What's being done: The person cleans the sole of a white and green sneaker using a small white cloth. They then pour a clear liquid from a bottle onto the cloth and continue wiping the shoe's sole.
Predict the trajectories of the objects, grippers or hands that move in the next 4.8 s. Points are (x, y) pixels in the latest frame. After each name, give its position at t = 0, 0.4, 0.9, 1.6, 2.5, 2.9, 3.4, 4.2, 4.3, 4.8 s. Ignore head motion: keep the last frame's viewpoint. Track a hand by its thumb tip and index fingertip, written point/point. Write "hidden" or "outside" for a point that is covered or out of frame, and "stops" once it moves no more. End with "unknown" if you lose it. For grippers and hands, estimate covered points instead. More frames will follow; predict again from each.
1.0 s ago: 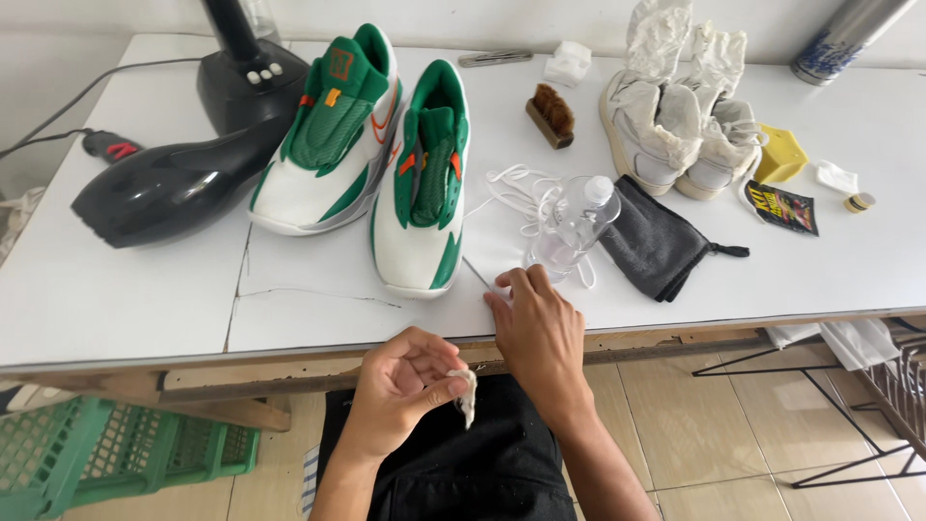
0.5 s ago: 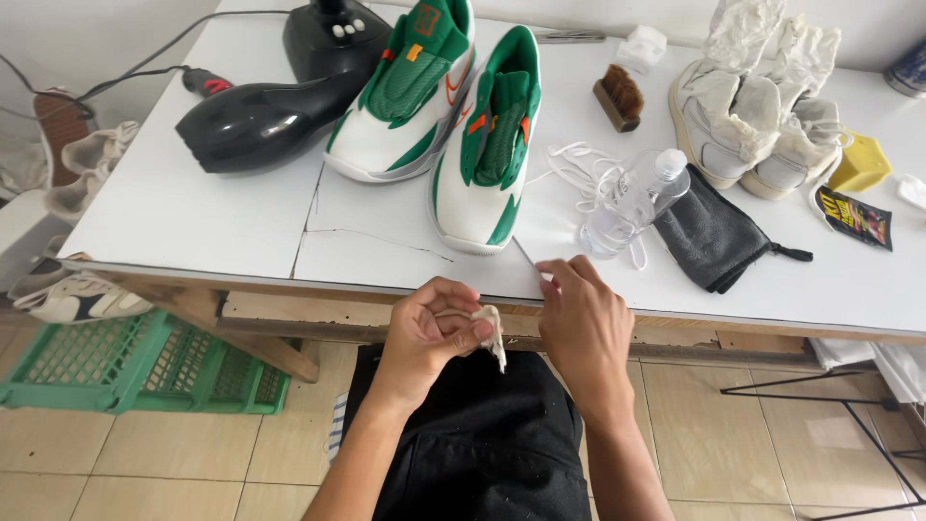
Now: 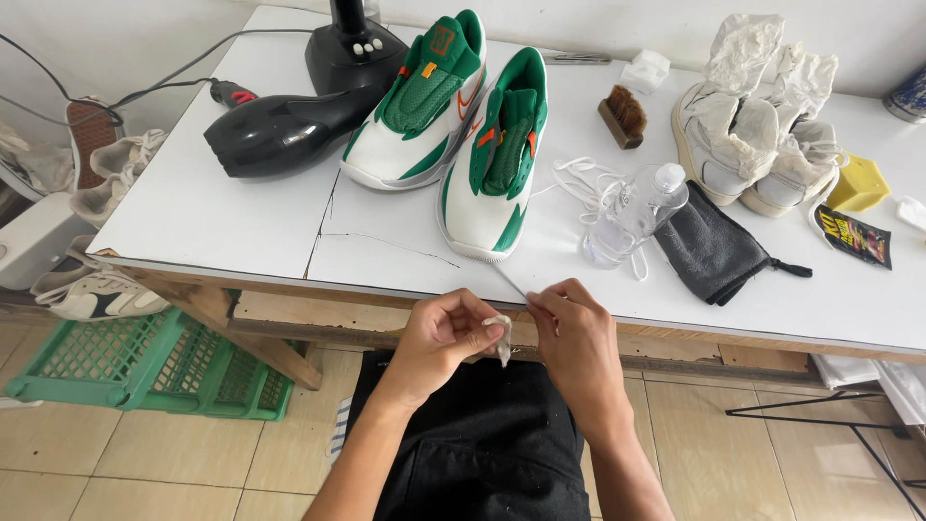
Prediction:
small white cloth: (501, 336) (502, 325) (493, 318) (487, 298) (482, 298) (478, 300) (472, 321) (514, 324) (520, 318) (525, 327)
thin metal pick: (512, 284) (528, 278) (561, 279) (515, 302) (486, 318) (487, 310) (479, 337) hidden hidden hidden
left hand: (507, 331)/(502, 320) (502, 333)/(505, 320) (490, 321)/(485, 297) (483, 309)/(458, 271) (481, 321)/(482, 311) (479, 327)/(487, 309) (473, 341)/(471, 345) (506, 359)/(500, 344) (509, 345)/(509, 329) (519, 337)/(515, 320)
right hand: (528, 304)/(526, 301) (561, 291)/(554, 287) (577, 250)/(590, 249) (489, 315)/(495, 317) (493, 321)/(480, 308) (501, 320)/(497, 307) (486, 339)/(480, 340) (515, 355)/(524, 348) (520, 344)/(525, 342) (523, 329)/(531, 328)

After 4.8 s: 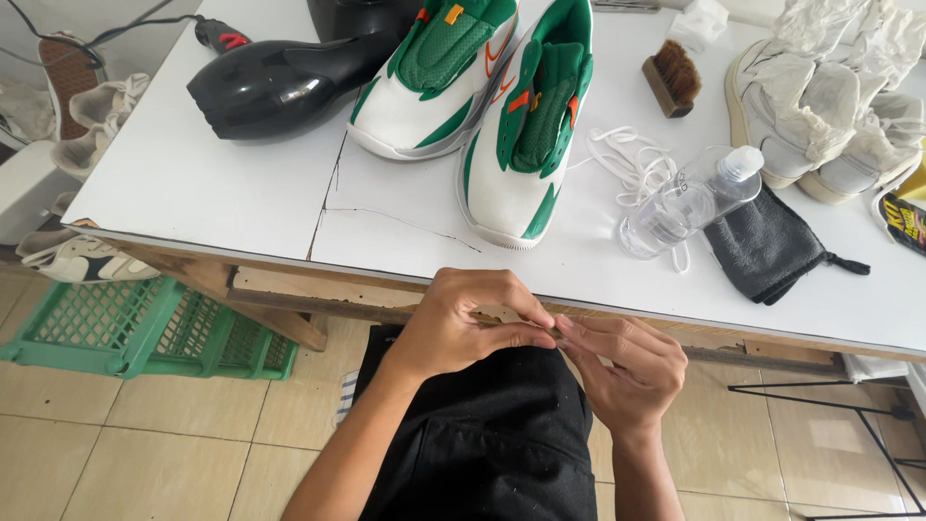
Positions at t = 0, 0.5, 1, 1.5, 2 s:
small white cloth: (557, 331) (559, 321) (560, 313) (587, 280) (573, 243)
white and green sneaker: (527, 124) (527, 124) (527, 124) (530, 109) (461, 116)
left hand: (552, 346)/(549, 327) (547, 323)/(547, 314) (548, 280)/(545, 210) (554, 198)/(543, 119) outside
right hand: (552, 329)/(563, 329) (531, 324)/(553, 315) (558, 314)/(565, 307) (581, 281)/(591, 264) (567, 239)/(576, 235)

